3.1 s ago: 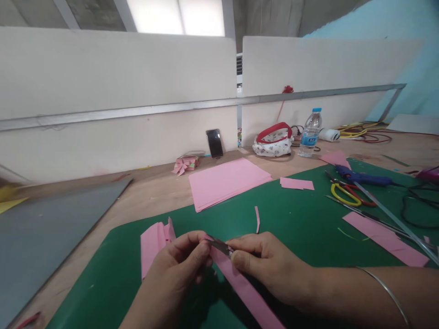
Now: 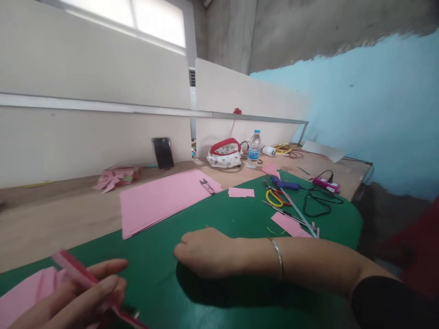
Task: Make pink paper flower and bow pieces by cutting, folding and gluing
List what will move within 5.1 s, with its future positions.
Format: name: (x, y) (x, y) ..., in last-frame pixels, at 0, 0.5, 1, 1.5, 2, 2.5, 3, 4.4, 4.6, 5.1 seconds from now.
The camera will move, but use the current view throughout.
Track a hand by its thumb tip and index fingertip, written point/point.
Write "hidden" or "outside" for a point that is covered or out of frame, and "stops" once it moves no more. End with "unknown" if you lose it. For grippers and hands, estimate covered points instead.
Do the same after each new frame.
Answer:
long folded pink paper strip: hidden hidden (144, 310) (153, 308) (151, 307) (155, 307) (153, 308) outside outside outside
blue hot glue gun: (282, 184) (282, 184) (264, 202) (220, 245) (194, 253) (195, 249) (193, 263) (183, 251) (184, 257) (183, 260)
right hand: (187, 264)/(185, 261) (272, 172)/(272, 166) unknown

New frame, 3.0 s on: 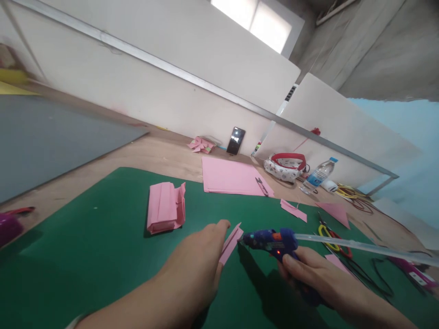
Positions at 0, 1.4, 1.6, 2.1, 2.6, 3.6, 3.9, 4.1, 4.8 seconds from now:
long folded pink paper strip: (226, 253) (231, 272) (232, 274) (233, 275) (233, 277) (223, 270) stops
blue hot glue gun: (276, 242) (272, 228) (273, 233) (272, 235) (278, 256) (288, 244) (282, 249) (280, 251) (277, 254)
left hand: (217, 261)/(230, 231) (234, 265)/(228, 285) (233, 265)/(228, 289) (236, 264)/(230, 287) (230, 264)/(229, 281) (223, 262)/(220, 282) (225, 260)/(225, 285) (225, 259)/(224, 283) (226, 257)/(225, 280)
right hand: (278, 254)/(289, 283) (274, 234)/(286, 261) (276, 240)/(288, 267) (277, 242)/(290, 272) (287, 265)/(298, 298) (285, 243)/(277, 232) (286, 236)/(274, 233) (284, 235)/(273, 233) (280, 235)/(274, 234)

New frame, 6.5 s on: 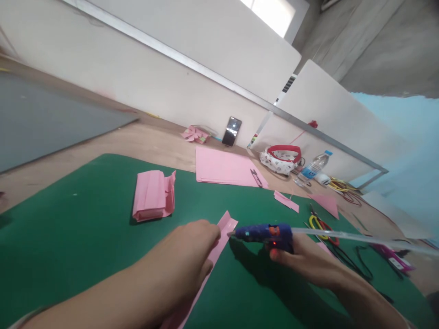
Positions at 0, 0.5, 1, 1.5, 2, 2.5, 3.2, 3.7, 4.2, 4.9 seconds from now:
long folded pink paper strip: (213, 258) (213, 258) (208, 266) (209, 268) (212, 268) (213, 258) (213, 257) (212, 262) (209, 264) (208, 270)
blue hot glue gun: (269, 236) (266, 244) (268, 227) (265, 239) (264, 241) (261, 233) (253, 211) (255, 243) (255, 233) (260, 266)
left hand: (203, 260)/(212, 255) (208, 258)/(212, 259) (186, 289)/(213, 268) (186, 292)/(218, 268) (198, 286)/(219, 263) (207, 261)/(212, 249) (204, 261)/(210, 243) (206, 260)/(211, 248) (197, 324)/(208, 249) (198, 326)/(211, 253)
right hand: (268, 254)/(266, 253) (268, 262)/(258, 250) (269, 246)/(261, 238) (265, 263)/(260, 253) (263, 262)/(253, 249) (259, 255)/(249, 245) (249, 227)/(260, 232) (256, 270)/(250, 265) (256, 258)/(251, 254) (263, 294)/(254, 283)

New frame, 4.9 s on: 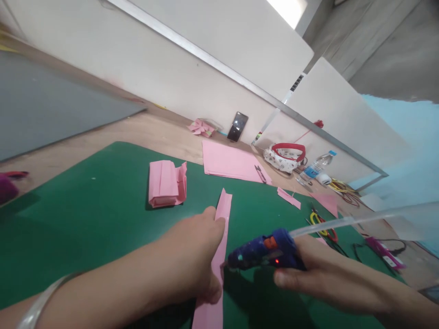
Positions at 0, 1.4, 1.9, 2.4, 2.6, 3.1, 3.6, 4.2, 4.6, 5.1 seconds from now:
blue hot glue gun: (269, 252) (269, 269) (277, 312) (282, 322) (280, 315) (265, 231) (257, 200) (275, 289) (261, 215) (261, 251)
left hand: (212, 302)/(220, 240) (206, 316)/(223, 231) outside/(214, 250) outside/(215, 252) outside/(215, 251) outside/(217, 244) (198, 327)/(219, 231) (199, 325)/(219, 234) (199, 322)/(220, 223) (201, 320)/(219, 220)
right hand: (273, 276)/(264, 267) (279, 300)/(271, 296) outside outside outside (264, 251)/(267, 252) (254, 216)/(261, 219) (285, 327)/(277, 321) (260, 235)/(264, 238) (269, 282)/(261, 277)

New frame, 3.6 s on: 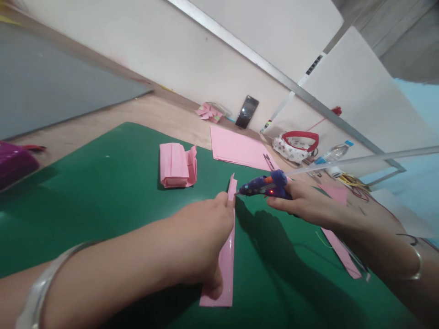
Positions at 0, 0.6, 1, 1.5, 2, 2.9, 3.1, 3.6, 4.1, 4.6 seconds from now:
blue hot glue gun: (268, 186) (283, 269) (270, 201) (269, 235) (263, 178) (267, 218) (260, 184) (262, 195) (267, 236) (283, 318)
left hand: (209, 295)/(227, 214) (210, 294)/(228, 216) (210, 291)/(229, 206) (213, 289)/(228, 204) (212, 292)/(229, 197) (210, 289)/(230, 206) (210, 295)/(230, 194) (211, 296)/(228, 201) (218, 247)/(229, 223) (217, 233)/(233, 218)
right hand: (264, 201)/(270, 205) (295, 303)/(286, 298) (270, 219)/(274, 223) (280, 263)/(271, 257) (262, 195)/(275, 202) (273, 229)/(275, 228) (267, 206)/(275, 208) (270, 216)/(278, 217) (281, 260)/(270, 252) outside

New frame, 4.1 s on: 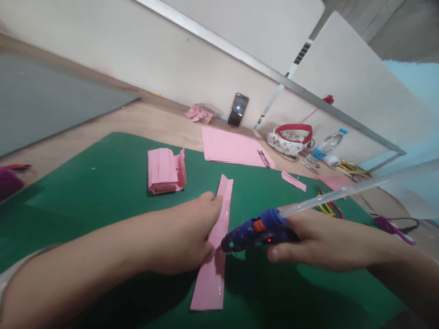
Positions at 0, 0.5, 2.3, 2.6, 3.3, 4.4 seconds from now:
long folded pink paper strip: (217, 241) (222, 237) (226, 201) (224, 202) (221, 204) (249, 204)
blue hot glue gun: (259, 232) (277, 311) (356, 202) stops
left hand: (209, 248)/(221, 222) (207, 233)/(225, 217) (204, 217)/(227, 214) unknown
right hand: (267, 255)/(258, 248) outside (249, 182)/(250, 189) (248, 183)/(249, 188) (247, 188)/(248, 193) (263, 199)/(262, 196)

